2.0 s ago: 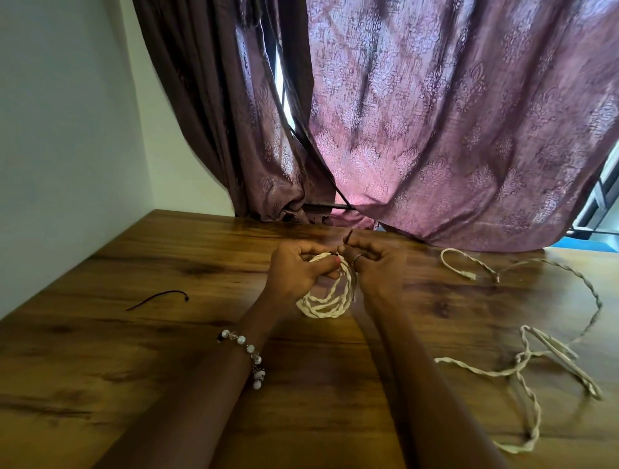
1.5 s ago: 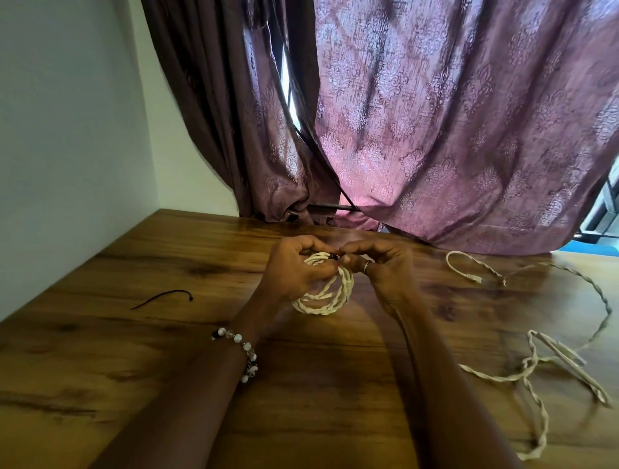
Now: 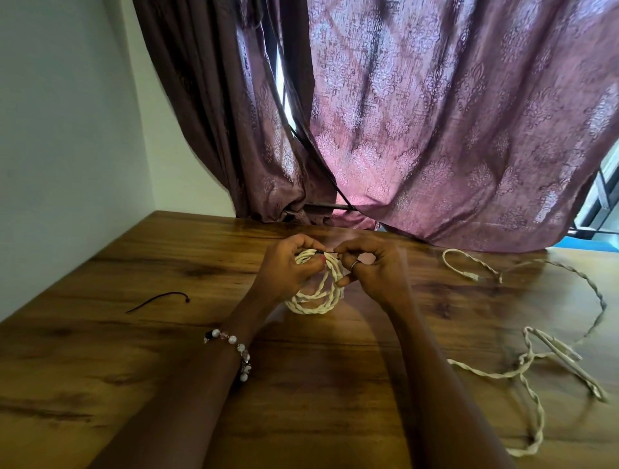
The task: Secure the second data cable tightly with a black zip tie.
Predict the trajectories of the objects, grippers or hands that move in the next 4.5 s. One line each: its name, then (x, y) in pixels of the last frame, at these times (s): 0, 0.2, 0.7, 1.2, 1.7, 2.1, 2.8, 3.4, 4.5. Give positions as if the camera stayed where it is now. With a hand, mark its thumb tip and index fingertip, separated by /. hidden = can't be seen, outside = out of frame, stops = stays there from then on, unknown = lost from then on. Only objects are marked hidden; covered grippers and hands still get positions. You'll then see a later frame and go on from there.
black zip tie: (323, 251) (321, 253) (322, 253) (324, 257) (332, 260) (336, 263) (332, 258) stops
left hand: (323, 259)/(325, 250) (322, 259)/(325, 250) (323, 261)/(326, 250) (328, 265)/(328, 250) (333, 269)/(334, 251) (337, 274)/(338, 257) (334, 269)/(334, 253) (333, 272)/(329, 260) (334, 270)/(330, 259)
right hand: (344, 257)/(336, 250) (344, 256)/(334, 250) (337, 256)/(328, 248) (342, 257)/(331, 251) (344, 261)/(336, 255) (356, 262)/(353, 236) (342, 262)/(345, 247) (337, 260)/(340, 237) (336, 261)/(332, 258)

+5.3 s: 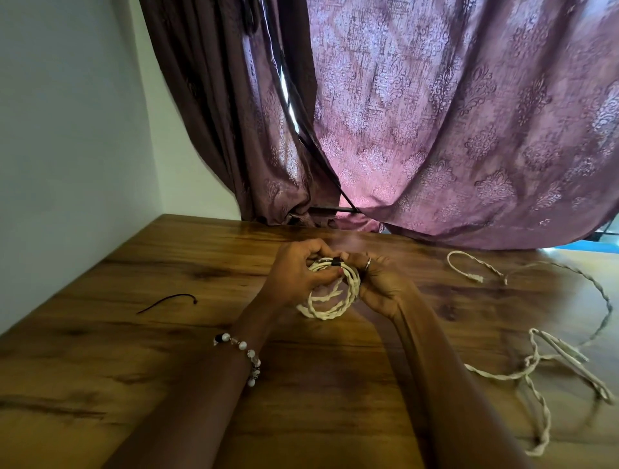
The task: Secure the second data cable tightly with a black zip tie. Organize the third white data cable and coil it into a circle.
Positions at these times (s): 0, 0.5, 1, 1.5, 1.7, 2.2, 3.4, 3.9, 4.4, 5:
coiled white data cable: (331, 289) (325, 274) (395, 269) outside outside hidden (614, 405) stops
black zip tie: (337, 262) (359, 255) (386, 246) outside outside hidden (618, 389) (618, 389) hidden hidden
twisted white data cable: (549, 352) (549, 352) (549, 352) (549, 352) (520, 360) (489, 347) (373, 218) (397, 228) (411, 267) (441, 309)
left hand: (341, 272)/(337, 261) (324, 248)/(318, 237) (380, 262)/(385, 266) (544, 393)/(528, 353) (486, 351)/(473, 338) (431, 304)/(420, 318) (283, 251)/(282, 271) (279, 232)/(278, 242) (278, 216)/(300, 231) (322, 255)/(319, 235)
right hand: (341, 262)/(336, 257) (345, 263)/(345, 259) (436, 279)/(429, 278) outside outside outside (419, 243)/(399, 236) (312, 200)/(302, 173) (339, 252)/(331, 249) (337, 245)/(337, 256)

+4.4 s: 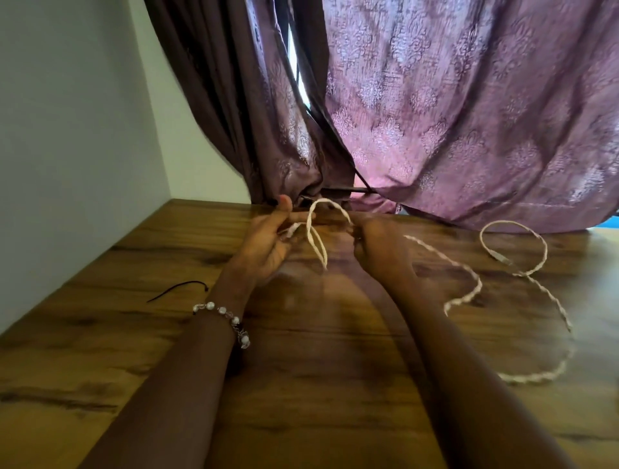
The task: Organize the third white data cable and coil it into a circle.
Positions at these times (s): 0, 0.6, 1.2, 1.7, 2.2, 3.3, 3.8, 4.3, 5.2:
twisted white data cable: (435, 251) (469, 296) (478, 296) (454, 264) (407, 285) (329, 241) (319, 232) (343, 258) (325, 234)
left hand: (291, 199)/(315, 215) (339, 240)/(335, 218) (325, 257)/(323, 257) (286, 203)/(305, 210) (309, 218)/(325, 234) (306, 205)/(340, 230) (295, 207)/(317, 213) (332, 235)/(343, 242) (300, 195)/(315, 202)
right hand: (356, 236)/(348, 233) (355, 228)/(354, 241) (372, 221)/(362, 234) (332, 264)/(328, 262) (356, 203)/(351, 208) (356, 250)/(355, 249) (329, 269)/(338, 272) (341, 236)/(348, 226) (360, 235)/(355, 248)

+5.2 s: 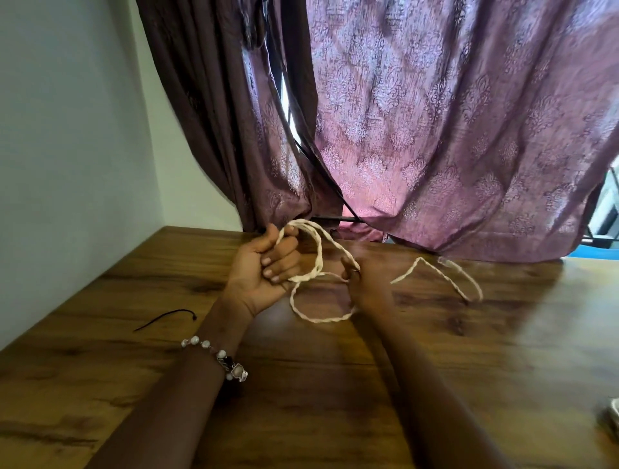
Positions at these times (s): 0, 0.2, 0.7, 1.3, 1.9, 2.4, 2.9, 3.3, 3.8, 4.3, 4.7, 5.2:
twisted white data cable: (311, 263) (306, 254) (279, 269) (325, 283) (302, 250) (299, 269) (291, 270) (286, 264) (310, 274) (305, 275) (292, 267) (294, 255)
left hand: (287, 227)/(301, 234) (272, 215)/(285, 225) (268, 223)/(290, 232) (331, 259)/(331, 283) (271, 216)/(284, 234) (290, 224)/(293, 243) (317, 286)/(306, 260) (309, 281)/(304, 264) (320, 272)/(329, 277) (301, 248)/(300, 262) (303, 249)/(300, 266) (282, 220)/(297, 235)
right hand: (346, 264)/(341, 276) (342, 266)/(354, 267) (313, 294)/(305, 292) (382, 266)/(377, 260) (356, 257)/(351, 255) (337, 302)/(315, 283) (338, 299)/(326, 292) (363, 270)/(361, 271) (354, 238)/(349, 242) (356, 268)/(350, 255) (368, 248)/(354, 225) (350, 277)/(330, 253)

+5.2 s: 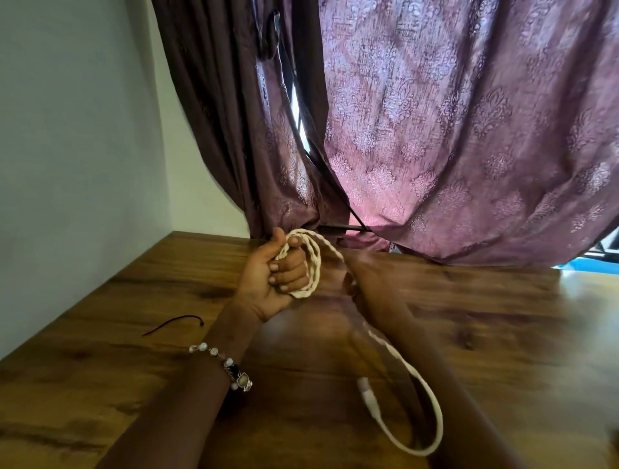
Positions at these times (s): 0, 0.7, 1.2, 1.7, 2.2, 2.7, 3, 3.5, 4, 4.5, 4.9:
twisted white data cable: (302, 263) (252, 261) (276, 269) (270, 257) (314, 293) (323, 297) (313, 292) (312, 291) (332, 287) (332, 287) (317, 294)
left hand: (292, 228)/(306, 244) (235, 230)/(244, 238) (266, 232)/(274, 254) (261, 232)/(265, 240) (330, 281)/(335, 292) (333, 266)/(330, 287) (317, 254)/(321, 275) (296, 238)/(306, 275) (314, 249)/(349, 270) (321, 242)/(347, 269) (305, 247)/(318, 283)
right hand: (357, 287)/(338, 262) (312, 309)/(307, 315) (356, 246)/(336, 255) (341, 304)/(334, 300) (320, 289)/(313, 281) (347, 261)/(332, 258) (326, 277)/(315, 263) (322, 285)/(316, 261) (345, 269)/(339, 271) (350, 261)/(332, 273) (337, 276)/(323, 281)

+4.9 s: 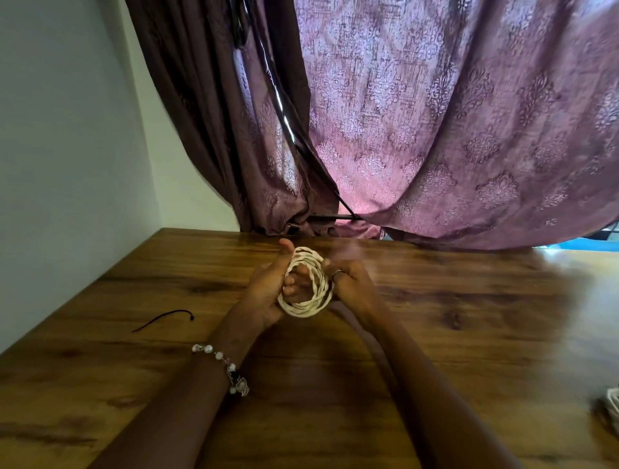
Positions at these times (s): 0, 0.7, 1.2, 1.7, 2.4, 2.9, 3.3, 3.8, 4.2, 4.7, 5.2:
twisted white data cable: (306, 282) (297, 285) (295, 292) (294, 297) (311, 284) (304, 280) (307, 290) (310, 290) (310, 280) (311, 284) (318, 293)
left hand: (291, 237)/(306, 272) (279, 228)/(296, 261) (274, 232)/(298, 266) (265, 226)/(301, 272) (305, 242)/(314, 263) (292, 235)/(286, 259) (296, 238)/(291, 262) (306, 241)/(310, 261) (297, 231)/(321, 253) (303, 242)/(300, 257) (298, 240)/(295, 267)
right hand: (325, 264)/(311, 269) (308, 275)/(301, 246) (305, 286)/(295, 259) (301, 285)/(293, 263) (319, 271)/(318, 255) (304, 259)/(309, 247) (313, 263)/(301, 247) (327, 256)/(320, 255) (328, 244)/(328, 252) (323, 251)/(320, 247) (315, 253)/(308, 264)

